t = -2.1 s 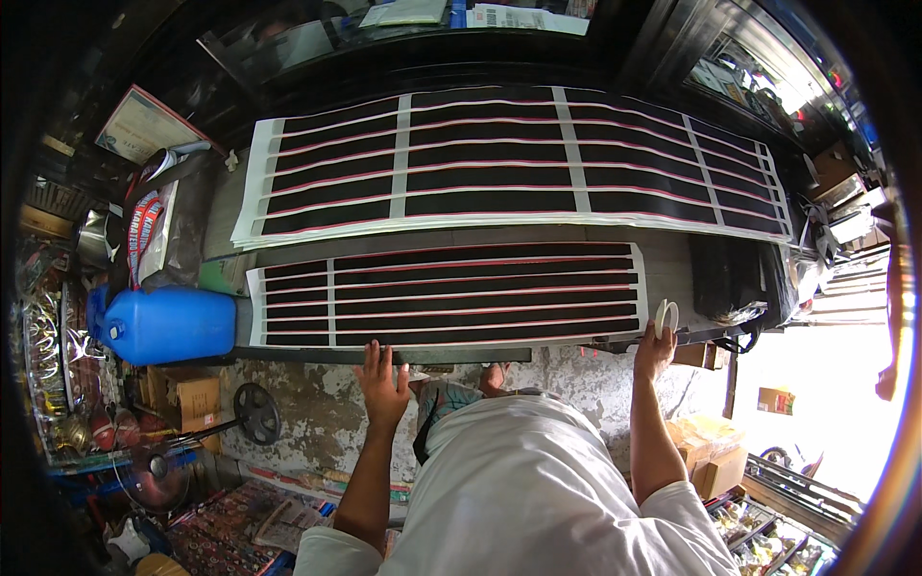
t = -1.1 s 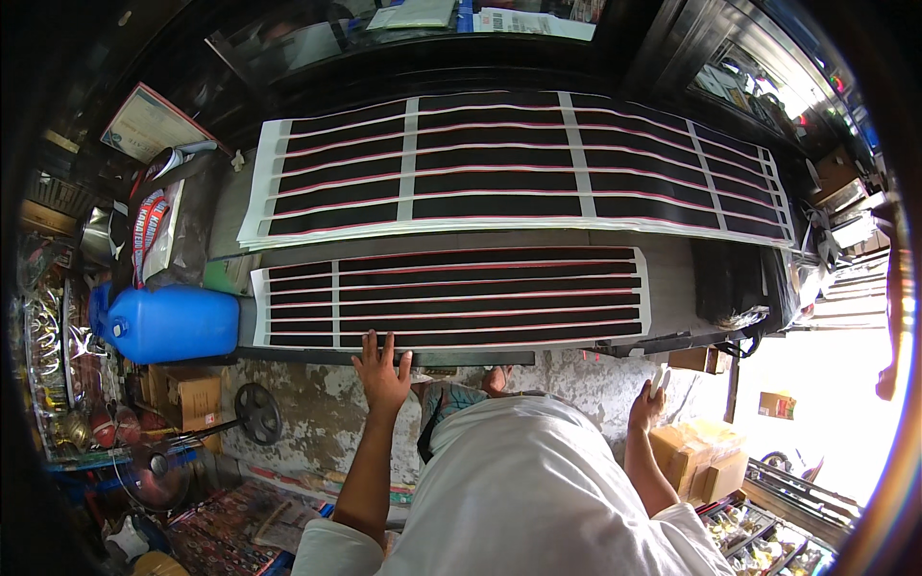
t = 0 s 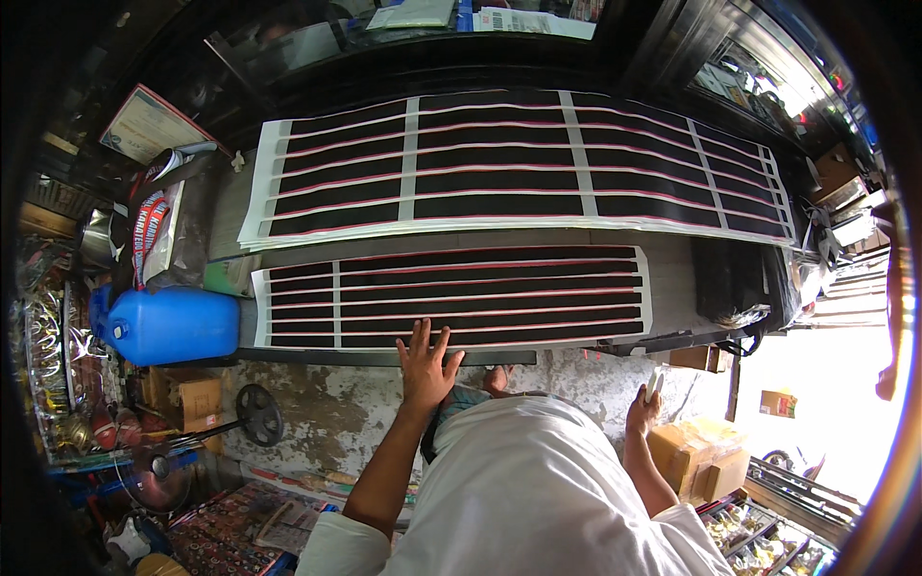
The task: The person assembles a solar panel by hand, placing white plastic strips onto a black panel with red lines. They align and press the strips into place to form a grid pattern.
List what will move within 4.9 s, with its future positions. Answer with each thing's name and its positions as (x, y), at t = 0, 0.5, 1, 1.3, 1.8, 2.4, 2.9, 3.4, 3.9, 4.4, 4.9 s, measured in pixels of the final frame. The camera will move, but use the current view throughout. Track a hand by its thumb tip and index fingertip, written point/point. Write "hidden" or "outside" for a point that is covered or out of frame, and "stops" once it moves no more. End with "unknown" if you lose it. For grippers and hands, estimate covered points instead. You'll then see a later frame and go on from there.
roll of white tape: (655, 384) (657, 395) (659, 394) (658, 390) (659, 391) (653, 391) (654, 395) (654, 402) (651, 428) stops
left hand: (459, 353)/(444, 328) (399, 305)/(381, 288) (409, 304)/(391, 287) (412, 303)/(393, 287) (416, 303)/(395, 286) (429, 303)/(410, 284) (464, 303)/(448, 281) (504, 307)/(492, 280) (529, 305)/(519, 279) (537, 305)/(526, 278) (542, 306)/(531, 278)
right hand: (644, 384)/(645, 394) (648, 391)/(650, 401) (650, 389)/(651, 401) (650, 387)/(652, 396) (648, 388)/(651, 397) (646, 389)/(649, 397) (645, 394)/(647, 402) (646, 400)/(649, 404) (644, 423)/(649, 425) stops

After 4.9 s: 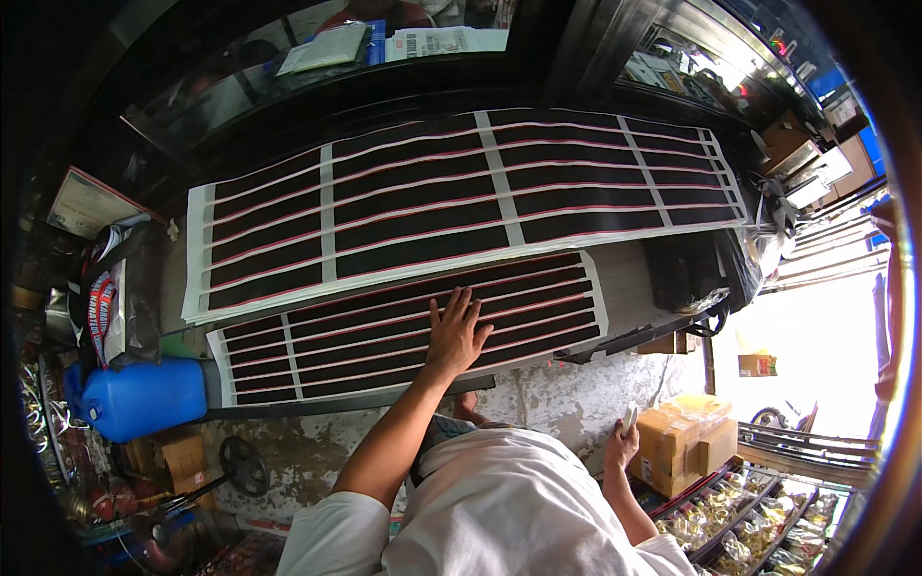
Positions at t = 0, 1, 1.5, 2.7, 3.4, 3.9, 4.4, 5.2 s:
roll of white tape: (628, 420) (625, 440) (614, 474) (595, 437) (585, 455) (586, 454) (593, 449) (628, 402)
left hand: (492, 327)/(477, 301) (538, 316)/(529, 288) (569, 309)/(564, 281) (378, 340)/(360, 319) (338, 322)/(319, 306) (351, 326)/(337, 306) (361, 324)/(350, 307) (431, 317)/(413, 300)
right hand: (621, 418)/(623, 426) (617, 439)/(619, 445) (605, 473)/(606, 480) (586, 433)/(590, 440) (577, 456)/(581, 461) (578, 453)/(583, 463) (584, 449)/(590, 453) (621, 403)/(622, 409)

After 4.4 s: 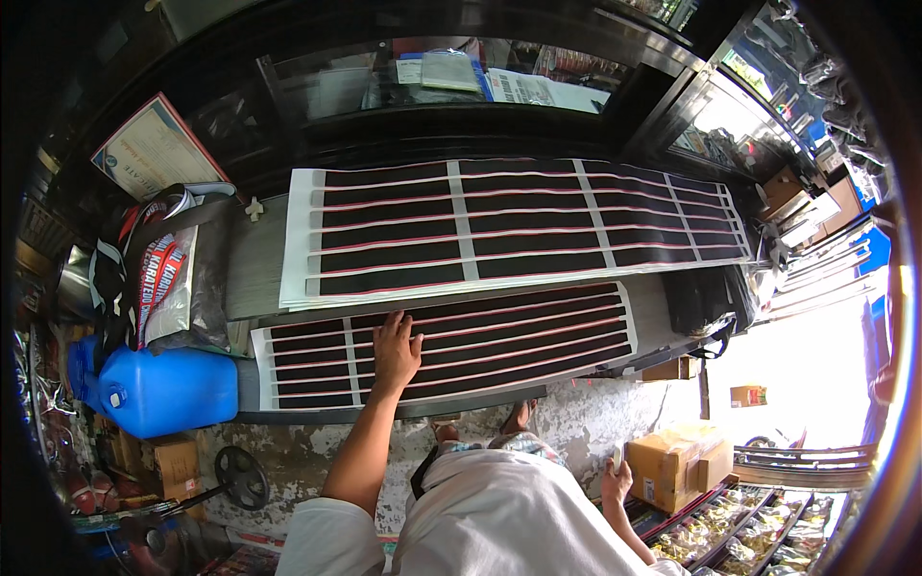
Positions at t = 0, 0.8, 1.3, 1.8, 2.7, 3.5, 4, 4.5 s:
roll of white tape: (617, 459) (642, 420) (653, 423) (656, 415) (650, 407) (652, 411) (634, 408) (620, 409)
left hand: (420, 336)/(409, 319) (488, 334)/(471, 317) (500, 329)/(482, 315) (550, 320)/(533, 308) (593, 329)/(578, 309) (593, 331)/(582, 309) (515, 408)/(506, 389) (422, 431)/(402, 420)
right hand: (609, 459)/(613, 464) (636, 421)/(636, 427) (649, 422)/(649, 428) (650, 416)/(650, 421) (645, 409)/(646, 416) (648, 413)/(648, 420) (629, 412)/(629, 418) (614, 414)/(614, 422)

